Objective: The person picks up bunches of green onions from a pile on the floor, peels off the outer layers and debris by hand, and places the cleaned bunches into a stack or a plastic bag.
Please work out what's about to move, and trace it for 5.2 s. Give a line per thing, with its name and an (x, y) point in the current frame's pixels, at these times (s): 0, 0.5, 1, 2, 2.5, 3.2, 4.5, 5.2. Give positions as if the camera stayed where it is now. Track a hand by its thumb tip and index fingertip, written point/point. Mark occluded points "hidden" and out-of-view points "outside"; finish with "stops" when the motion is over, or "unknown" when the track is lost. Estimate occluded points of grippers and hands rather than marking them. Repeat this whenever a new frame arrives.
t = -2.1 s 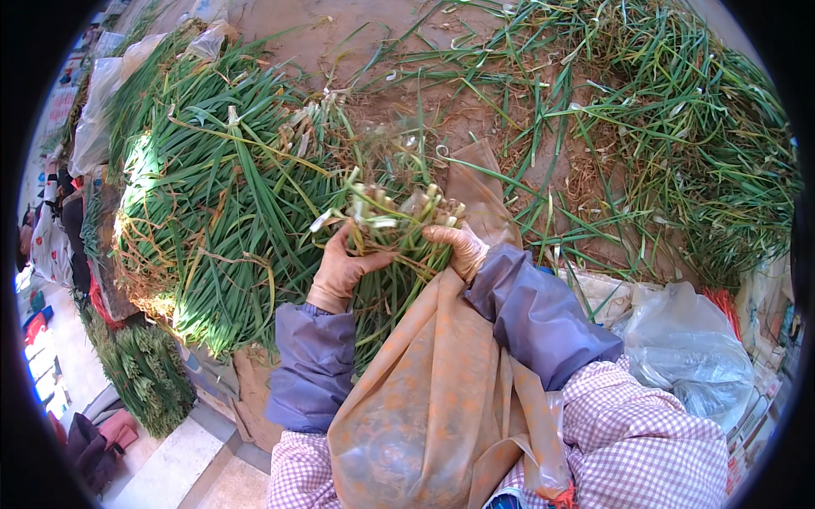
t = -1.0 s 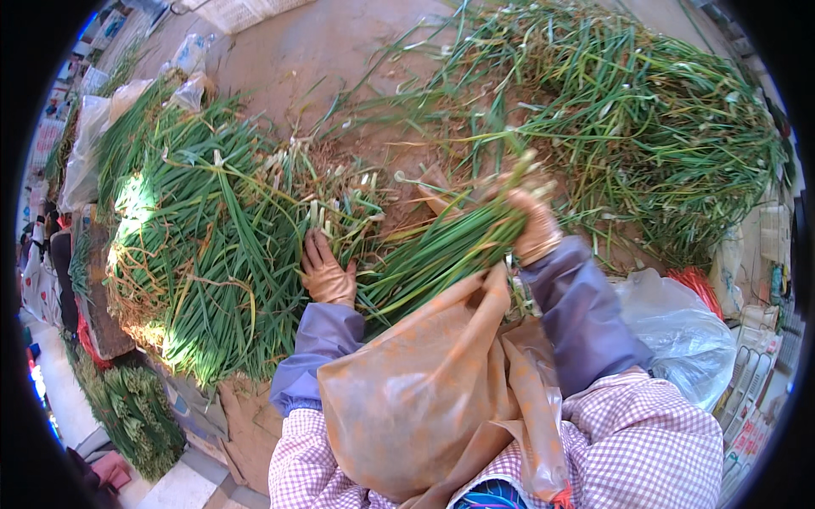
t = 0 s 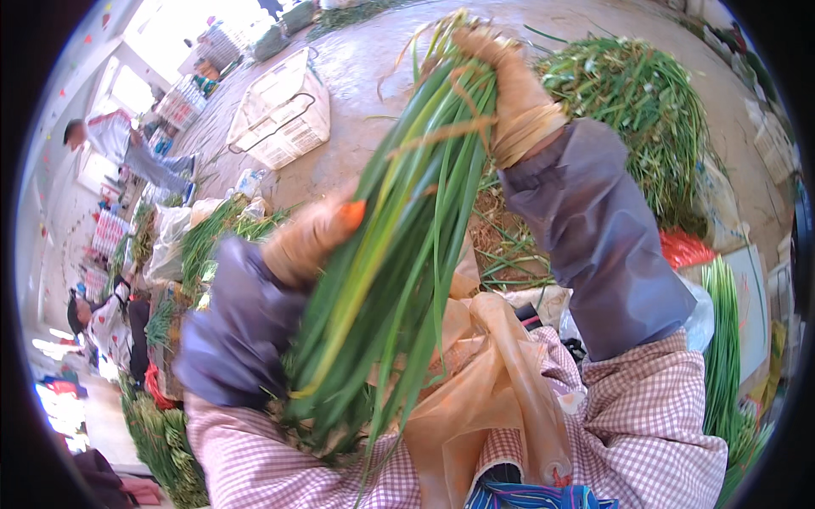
bunch of green onions: (397, 235) (468, 283) (394, 249) (219, 324) (158, 416) (276, 363) (338, 163) (407, 278)
left hand: (351, 216)/(404, 179) (475, 359)/(484, 331) (411, 323)/(401, 311) (256, 366)/(258, 360) (191, 465)/(192, 456) (276, 360)/(280, 360) (331, 195)/(344, 195) (353, 375)/(333, 341)
right hand: (461, 32)/(447, 45) (483, 143)/(471, 156) (376, 250)/(390, 227) (331, 308)/(324, 301) (209, 421)/(213, 414) (430, 286)/(423, 284) (439, 220)/(425, 230) (470, 194)/(453, 198)

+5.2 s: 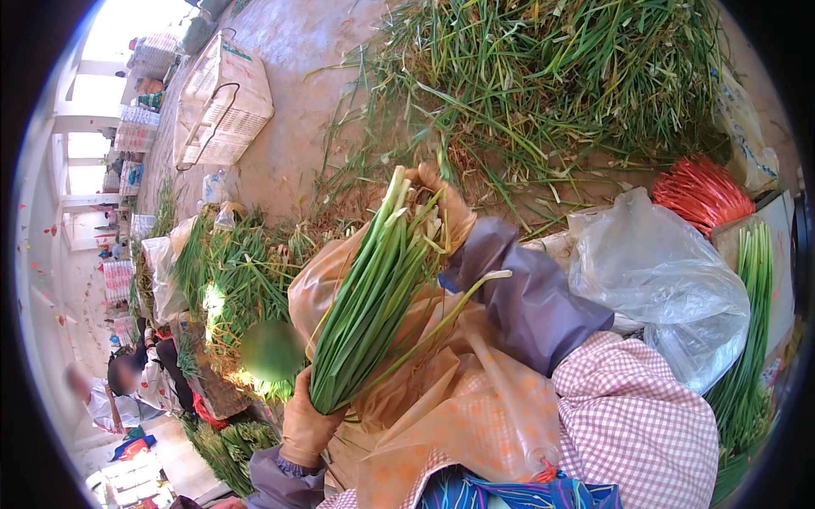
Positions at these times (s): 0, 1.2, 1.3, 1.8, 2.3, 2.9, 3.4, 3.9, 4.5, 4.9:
bunch of green onions: (369, 299) (348, 321) (349, 320) (339, 327) (353, 325) (359, 323) (361, 327) (359, 327) (367, 327) (375, 315)
left hand: (346, 404)/(318, 374) (378, 425)/(374, 417) (377, 428)/(373, 419) (383, 430)/(382, 417) (386, 434)/(382, 407) (386, 430)/(382, 404) (388, 432)/(383, 405) (390, 432)/(383, 399) stops
right hand: (428, 163)/(405, 176) (398, 252)/(396, 232) (389, 260)/(385, 240) (501, 235)/(489, 201) (524, 179)/(517, 168) (464, 105)/(451, 120) (475, 80)/(466, 73) (397, 214)/(397, 216) (359, 250)/(353, 242) (415, 145)/(388, 103)

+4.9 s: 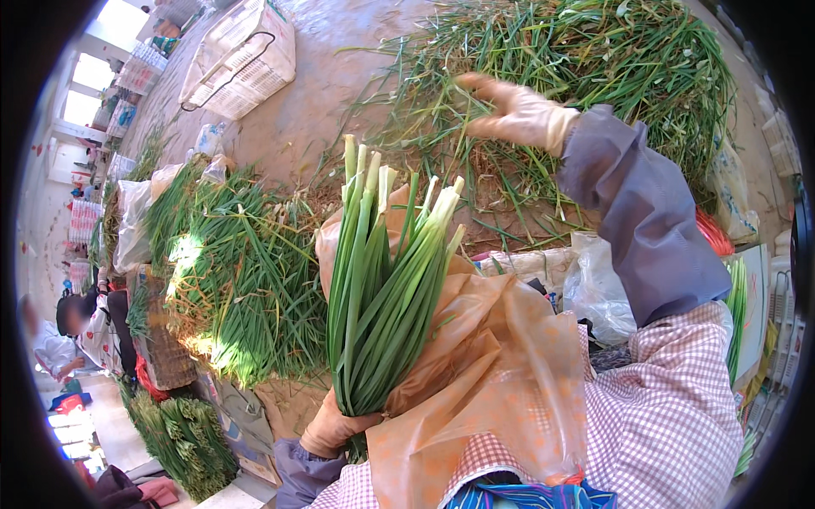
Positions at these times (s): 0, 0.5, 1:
bunch of green onions: (382, 293) (398, 301) (385, 308)
left hand: (384, 421)/(375, 380) (396, 412)/(373, 349) (393, 420)/(366, 344)
right hand: (478, 128)/(460, 83) (510, 100)/(512, 99) (454, 221)/(445, 217)

